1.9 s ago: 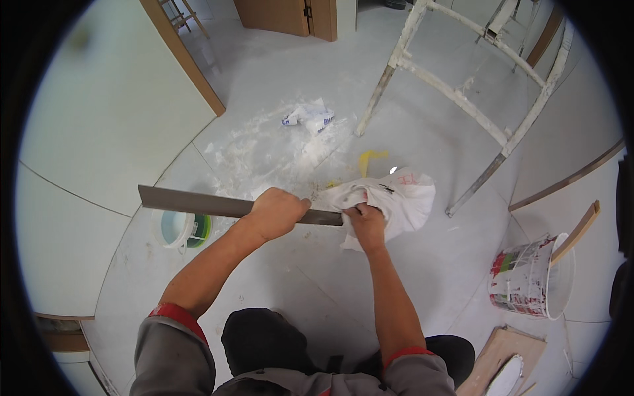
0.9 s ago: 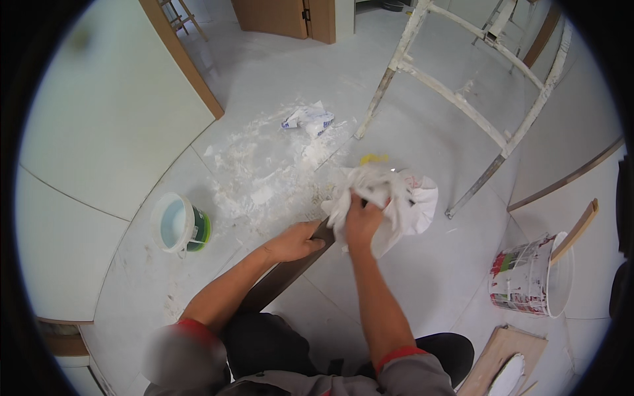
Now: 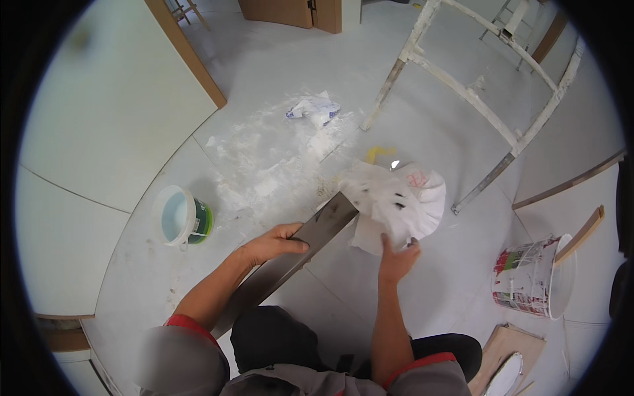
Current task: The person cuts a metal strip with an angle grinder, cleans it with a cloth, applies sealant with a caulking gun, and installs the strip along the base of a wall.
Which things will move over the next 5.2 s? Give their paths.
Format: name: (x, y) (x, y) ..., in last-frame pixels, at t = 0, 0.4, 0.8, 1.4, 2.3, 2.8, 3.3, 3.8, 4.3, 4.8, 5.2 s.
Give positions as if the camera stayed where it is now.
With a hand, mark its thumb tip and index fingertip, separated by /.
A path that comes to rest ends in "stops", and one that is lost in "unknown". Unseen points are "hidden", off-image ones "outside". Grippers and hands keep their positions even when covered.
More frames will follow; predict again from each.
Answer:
dark brown metal strip: (287, 261) (301, 275) (297, 265) (301, 270) (301, 269) (294, 272) (242, 286) (249, 259) (264, 226) (153, 348) hidden
white cloth sack: (394, 205) (384, 203) (382, 197) (369, 190) (371, 188) (369, 191) (366, 212) (378, 238) (399, 231) stops
left hand: (308, 249)/(318, 242) (314, 272)/(323, 268) (317, 255)/(320, 249) (336, 240)/(342, 239) (332, 247)/(338, 244) (319, 258)/(325, 255) (257, 277)/(265, 274) (263, 248)/(271, 240) (283, 212)/(292, 211) (190, 342)/(215, 334) unknown
right hand: (401, 236)/(409, 238) (406, 210)/(408, 212) (399, 202)/(397, 212) (344, 222)/(344, 222) (348, 223)/(351, 222) (351, 236)/(354, 232) (392, 275)/(390, 267) (428, 282)/(424, 276) (382, 347)/(382, 341) (362, 367)/(366, 365) outside

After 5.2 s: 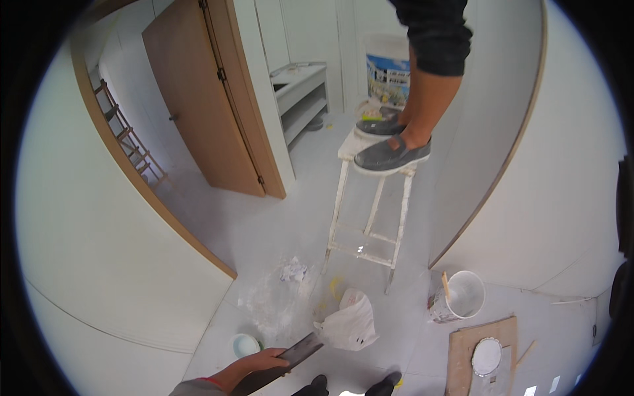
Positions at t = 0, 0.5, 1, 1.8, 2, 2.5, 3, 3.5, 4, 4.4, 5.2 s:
dark brown metal strip: (274, 369) (295, 391) outside outside outside outside outside hidden hidden hidden hidden
left hand: (289, 364)/(294, 362) (313, 394)/(322, 389) outside outside outside outside outside unknown

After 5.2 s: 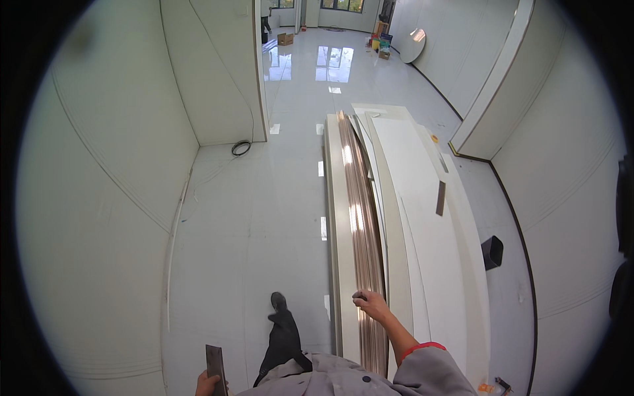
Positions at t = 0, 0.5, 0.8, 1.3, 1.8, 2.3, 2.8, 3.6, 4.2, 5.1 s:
dark brown metal strip: (218, 384) (229, 172) (253, 122) (283, 69) (300, 42) (288, 39) (298, 29) (305, 23) (312, 15) (324, 11)
left hand: (217, 377)/(219, 373) (237, 164)/(239, 166) (259, 116)/(260, 119) (288, 66)/(289, 68) (301, 41)/(300, 43) (288, 37)/(287, 38) (301, 27)/(300, 29) (311, 21)/(311, 23) (314, 15)/(313, 14) (328, 12)/(328, 12)
right hand: (356, 301)/(356, 299) (366, 276)/(365, 281) (357, 185)/(358, 188) (357, 112)/(357, 114) (345, 89)/(345, 92) (336, 55)/(336, 56) (336, 57)/(336, 60) (320, 21)/(318, 23) (321, 16)/(320, 17) (334, 14)/(333, 14)

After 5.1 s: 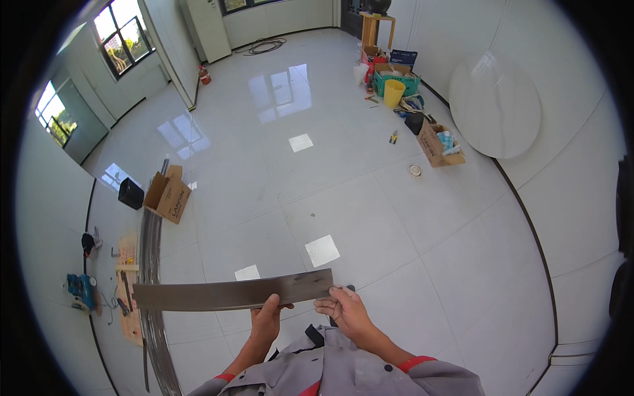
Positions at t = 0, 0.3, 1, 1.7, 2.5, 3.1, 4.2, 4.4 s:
dark brown metal strip: (235, 295) (260, 217) (281, 81) (300, 55) (319, 30) (319, 31) (309, 28) (312, 23)
left hand: (275, 295)/(278, 287) (299, 215)/(298, 208) (311, 85)/(309, 88) (312, 58)/(311, 61) (328, 34)/(327, 36) (329, 34)/(328, 36) (317, 32)/(316, 34) (319, 26)/(317, 27)
right hand: (334, 289)/(327, 290) (348, 211)/(339, 214) (402, 188)/(401, 192) (379, 88)/(380, 93) (362, 75)/(363, 78) (368, 64)/(369, 67) (362, 52)/(362, 55) (365, 53)/(365, 55)

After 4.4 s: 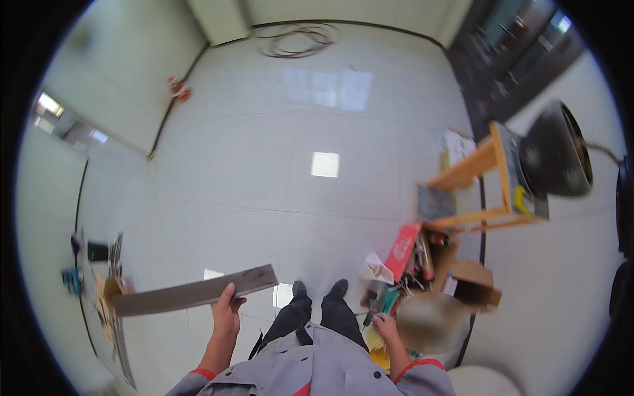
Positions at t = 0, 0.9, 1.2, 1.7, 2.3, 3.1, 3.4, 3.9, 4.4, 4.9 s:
dark brown metal strip: (196, 293) (106, 311) (103, 315) (96, 314) (70, 275) (58, 249) (55, 245) (54, 243) (52, 255) (52, 259)
left hand: (231, 286)/(229, 281) (117, 287)/(119, 285) (108, 289)/(110, 289) (96, 294)/(98, 296) (71, 259)/(72, 261) (60, 235)/(61, 237) (57, 232)/(58, 233) (55, 234)/(56, 235) (53, 247)/(54, 248) (53, 255)/(54, 256)
right hand: (374, 317)/(373, 317) (272, 267)/(275, 265) (254, 235)/(258, 235) (138, 189)/(142, 188) (143, 189)/(144, 190) (91, 180)/(94, 181) (90, 180)/(92, 180) (69, 184)/(70, 185) (68, 197)/(69, 198) (64, 216)/(65, 214)

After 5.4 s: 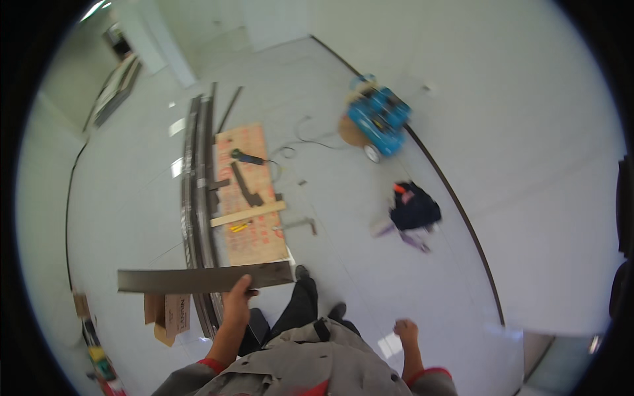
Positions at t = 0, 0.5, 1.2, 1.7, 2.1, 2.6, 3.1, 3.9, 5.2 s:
dark brown metal strip: (205, 280) (191, 198) (219, 180) (242, 190) (235, 209) (246, 251) (248, 270) (251, 249) (252, 224)
left hand: (244, 278)/(242, 271) (232, 190)/(233, 186) (247, 173)/(254, 175) (234, 182)/(231, 183) (248, 181)/(248, 184) (267, 201)/(264, 217) (269, 221)/(269, 228) (259, 207)/(257, 204) (249, 175)/(249, 174)
right hand: (398, 322)/(395, 326) (361, 248)/(357, 252) (282, 139)/(277, 144) (290, 127)/(287, 135) (275, 146)/(273, 155) (278, 191)/(278, 199) (274, 215)/(277, 221) (264, 199)/(269, 207) (257, 214)/(262, 217)

